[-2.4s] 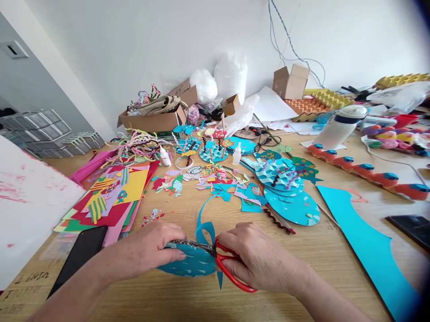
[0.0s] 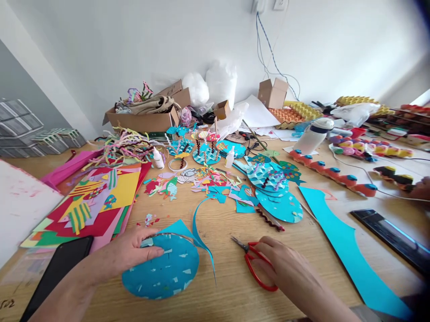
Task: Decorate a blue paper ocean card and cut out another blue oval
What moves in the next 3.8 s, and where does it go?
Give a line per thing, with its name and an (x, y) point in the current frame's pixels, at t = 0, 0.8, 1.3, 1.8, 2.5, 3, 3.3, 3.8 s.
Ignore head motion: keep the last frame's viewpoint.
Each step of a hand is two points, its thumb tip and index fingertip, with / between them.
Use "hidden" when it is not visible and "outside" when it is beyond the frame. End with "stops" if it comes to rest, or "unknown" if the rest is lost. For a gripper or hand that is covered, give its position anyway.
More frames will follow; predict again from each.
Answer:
blue paper oval card: (161, 267) (156, 263) (176, 248) (180, 241) (189, 232) (200, 215) (192, 211) (191, 211)
curved blue paper offcut: (193, 234) (253, 209) (227, 191) (228, 193) (237, 200) stops
left hand: (164, 250)/(172, 238) (154, 244)/(162, 235) (164, 227)/(164, 217) (168, 223)/(168, 213) (180, 233)/(181, 218) (162, 224)/(181, 221) (178, 226)/(171, 209) (182, 229)/(174, 212)

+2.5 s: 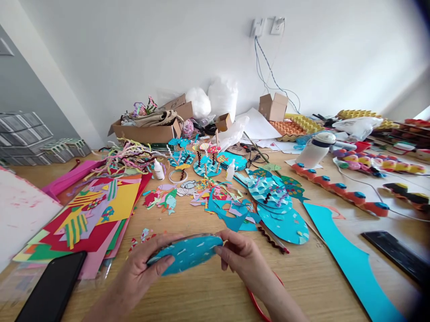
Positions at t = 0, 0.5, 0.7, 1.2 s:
blue paper oval card: (185, 253) (197, 235) (189, 230) (189, 229)
left hand: (175, 255)/(178, 236) (157, 243)/(177, 239) (173, 246)/(168, 226) (178, 249)/(171, 229)
right hand: (215, 247)/(210, 242) (229, 246)/(217, 240) (227, 243)/(222, 227) (201, 262)/(198, 257)

